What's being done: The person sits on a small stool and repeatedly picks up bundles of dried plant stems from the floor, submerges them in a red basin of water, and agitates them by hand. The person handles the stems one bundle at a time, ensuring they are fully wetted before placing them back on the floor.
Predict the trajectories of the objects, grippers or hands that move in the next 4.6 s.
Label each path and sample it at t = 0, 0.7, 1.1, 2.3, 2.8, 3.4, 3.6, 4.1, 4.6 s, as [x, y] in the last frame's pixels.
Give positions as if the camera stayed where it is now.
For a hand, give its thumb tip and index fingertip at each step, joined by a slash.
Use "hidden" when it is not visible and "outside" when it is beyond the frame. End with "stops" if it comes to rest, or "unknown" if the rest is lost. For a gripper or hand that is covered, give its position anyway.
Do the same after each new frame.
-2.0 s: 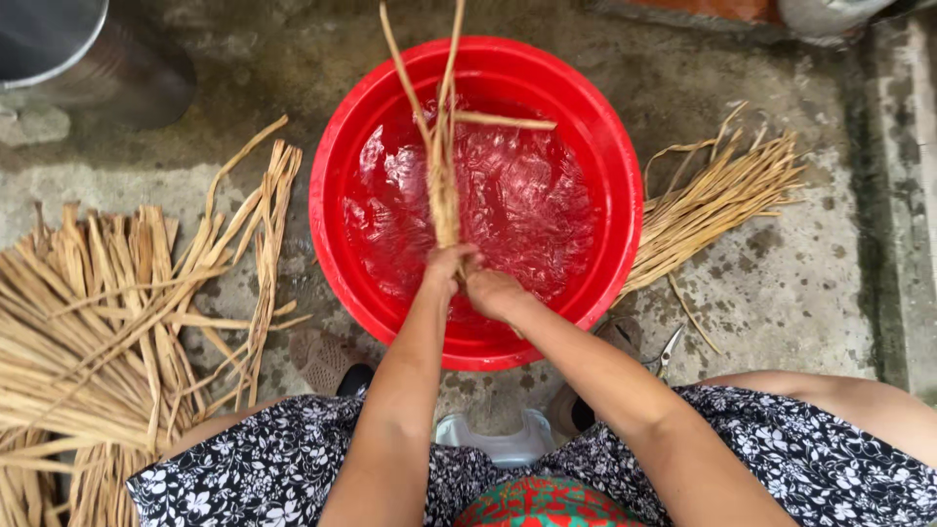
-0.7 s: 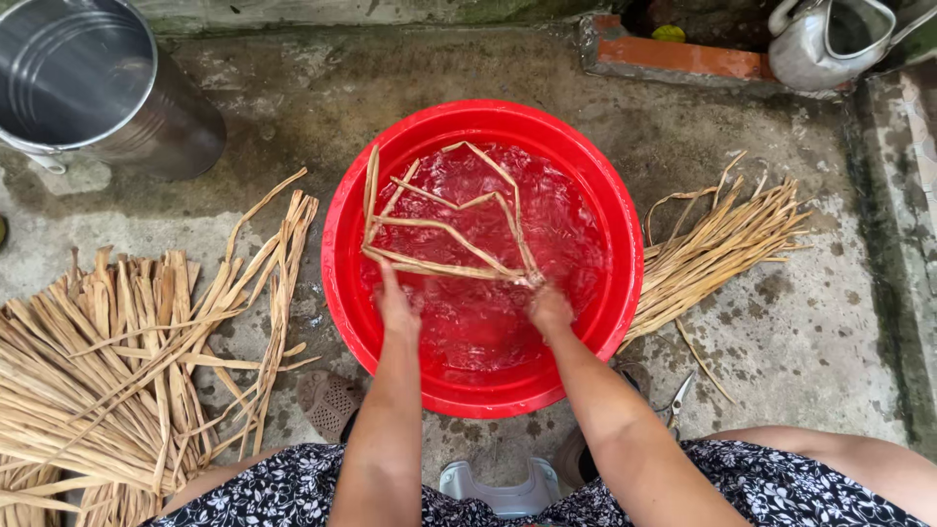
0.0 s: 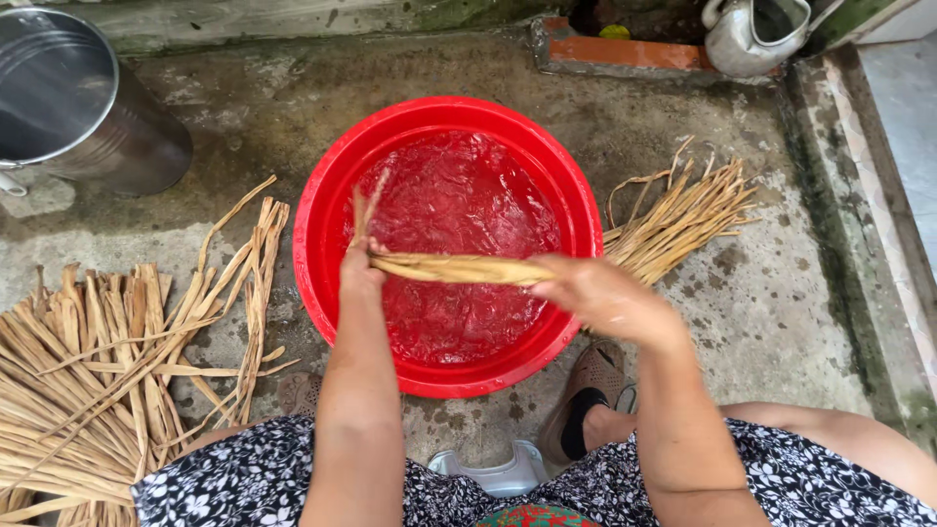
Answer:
red plastic basin: [448, 246] [448, 246] [448, 246] [448, 246] [448, 246] [465, 229] [471, 230] [490, 237] [486, 233]
bundle of dried plant stems: [454, 268] [472, 204] [439, 238] hidden [656, 248] hidden hidden hidden hidden
bundle of dried plant stems: [261, 285] [261, 285] [261, 285] [261, 285] [261, 285] [261, 285] [261, 285] [261, 285] [270, 309]
left hand: [366, 221]/[375, 213] [414, 259]/[420, 264] [454, 285]/[432, 296] [376, 232]/[378, 226] [380, 244]/[382, 239] [196, 207]/[191, 199] [206, 262]/[179, 261] [296, 318]/[221, 281] [275, 320]/[264, 316]
right hand: [530, 290]/[523, 274] [474, 285]/[472, 262] [495, 309]/[503, 309] unknown

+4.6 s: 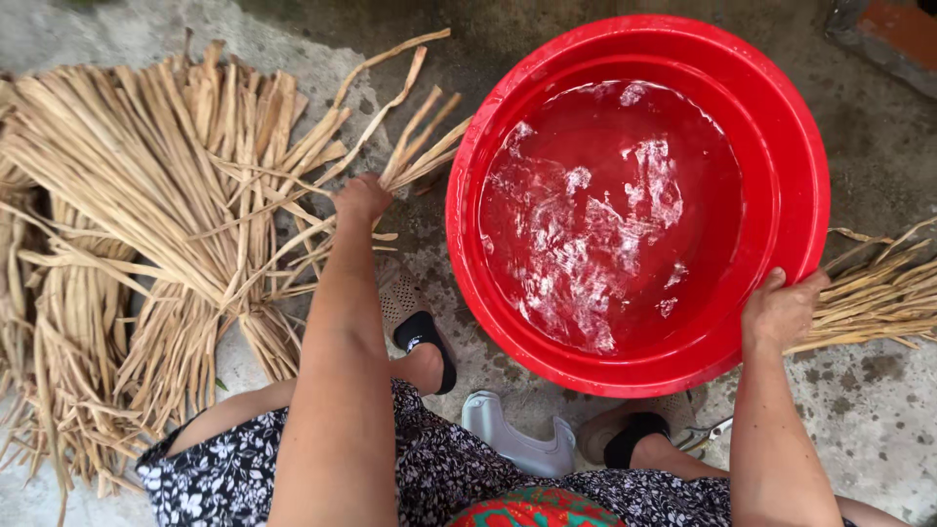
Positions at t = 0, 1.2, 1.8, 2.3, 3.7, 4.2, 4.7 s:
bundle of dried plant stems: [388, 179] [495, 137] [595, 186] [572, 171] [594, 216] [613, 189] [607, 202]
left hand: [386, 188]/[375, 177] [561, 211]/[572, 191] [519, 239]/[520, 205] [517, 257]/[515, 223] [573, 222]/[565, 203] [569, 243]/[566, 223] [555, 253]/[549, 256]
right hand: [777, 272]/[820, 269] [574, 257]/[632, 191] [567, 253]/[601, 225] [587, 269]/[588, 274] [582, 275]/[580, 272] [588, 256]/[586, 237] [561, 254]/[551, 247]

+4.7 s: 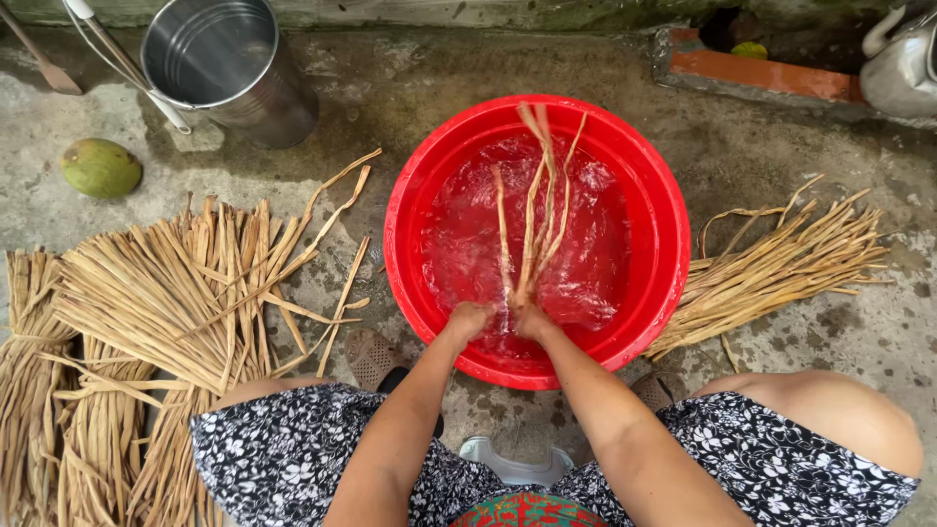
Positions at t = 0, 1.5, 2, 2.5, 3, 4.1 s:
bundle of dried plant stems: [530, 242] [457, 182] [577, 275] [448, 193] [537, 237] [542, 265]
left hand: [503, 295]/[503, 301] [420, 224]/[420, 203] [531, 332]/[538, 315] [437, 222]/[437, 215] [523, 314]/[533, 284] [520, 346]/[525, 329]
right hand: [511, 296]/[504, 295] [647, 213]/[639, 214] [587, 231]/[575, 226] [599, 218]/[585, 214] [545, 239]/[532, 237] [549, 247]/[541, 244]

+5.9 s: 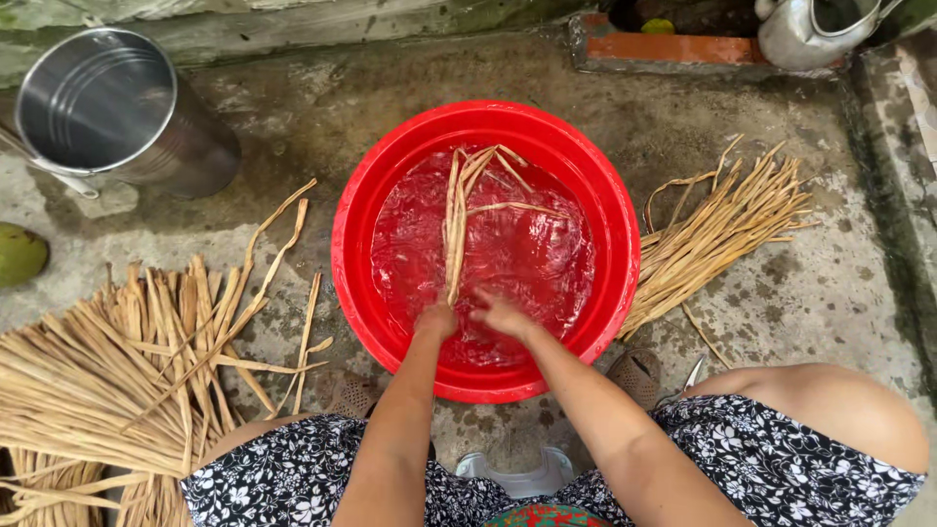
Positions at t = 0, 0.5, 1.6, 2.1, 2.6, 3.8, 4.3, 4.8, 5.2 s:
bundle of dried plant stems: [457, 227] [446, 228] [454, 244] [515, 304] [445, 267] [461, 246] [612, 167] [773, 222] [704, 238]
left hand: [449, 309]/[443, 289] [463, 312]/[446, 311] [410, 295]/[417, 265] [437, 362]/[481, 323] [443, 346]/[440, 322] [473, 324]/[465, 311] [538, 311]/[540, 280] [466, 249]/[466, 223] [209, 207]/[208, 188]
right hand: [463, 313]/[468, 283] [481, 295]/[496, 286] [483, 245]/[489, 247] [554, 237]/[546, 232] [445, 275]/[438, 274] [474, 296]/[494, 292] [635, 174]/[616, 175] [825, 182]/[831, 182] [656, 254]/[654, 258]

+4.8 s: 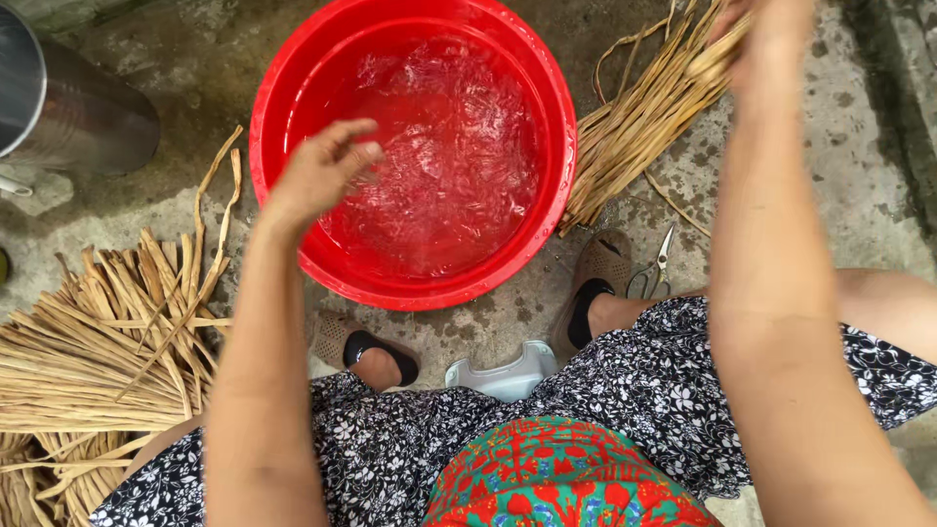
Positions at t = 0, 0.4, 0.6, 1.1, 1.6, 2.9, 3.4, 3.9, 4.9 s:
red plastic basin: [413, 146] [413, 146] [403, 141] [412, 124] [425, 126] [435, 127] [422, 125] [417, 124] [423, 132]
bundle of dried plant stems: [720, 51] [655, 92] hidden hidden hidden hidden hidden hidden hidden
small bunch of long dried stems: [202, 263] [202, 263] [202, 263] [202, 263] [202, 263] [159, 275] hidden hidden [109, 185]
left hand: [378, 149]/[378, 124] [93, 158]/[89, 139] [74, 220]/[66, 206] [172, 314]/[174, 318] [229, 317]/[195, 286] [157, 291]/[153, 282] unknown
right hand: outside [608, 123]/[608, 128] [577, 90]/[595, 87] [591, 128]/[631, 70] [603, 126]/[647, 66] [606, 128]/[654, 66] [584, 115]/[628, 56] [573, 113]/[615, 46] [554, 118]/[609, 52]

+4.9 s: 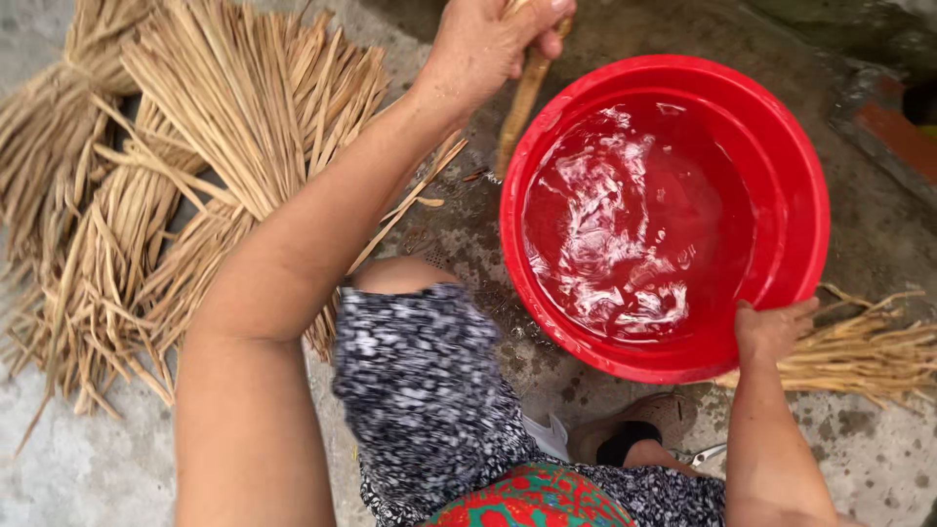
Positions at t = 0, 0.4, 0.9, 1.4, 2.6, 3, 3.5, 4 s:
small bunch of long dried stems: [530, 73] [770, 235] [632, 227] [653, 265] [665, 296] [678, 245] [661, 200] [681, 265]
left hand: [561, 7]/[559, 25] [692, 228]/[705, 226] [588, 233]/[571, 223] [610, 305]/[592, 304] [638, 332]/[614, 319] [668, 185]/[643, 194] [686, 142]/[693, 138] [713, 221]/[716, 220]
right hand: [740, 296]/[829, 300] [700, 296]/[750, 280] [667, 273]/[671, 279] [631, 253]/[615, 251] [649, 242]/[632, 231] [635, 234]/[628, 213] [686, 244]/[671, 219] [755, 239]/[745, 219]

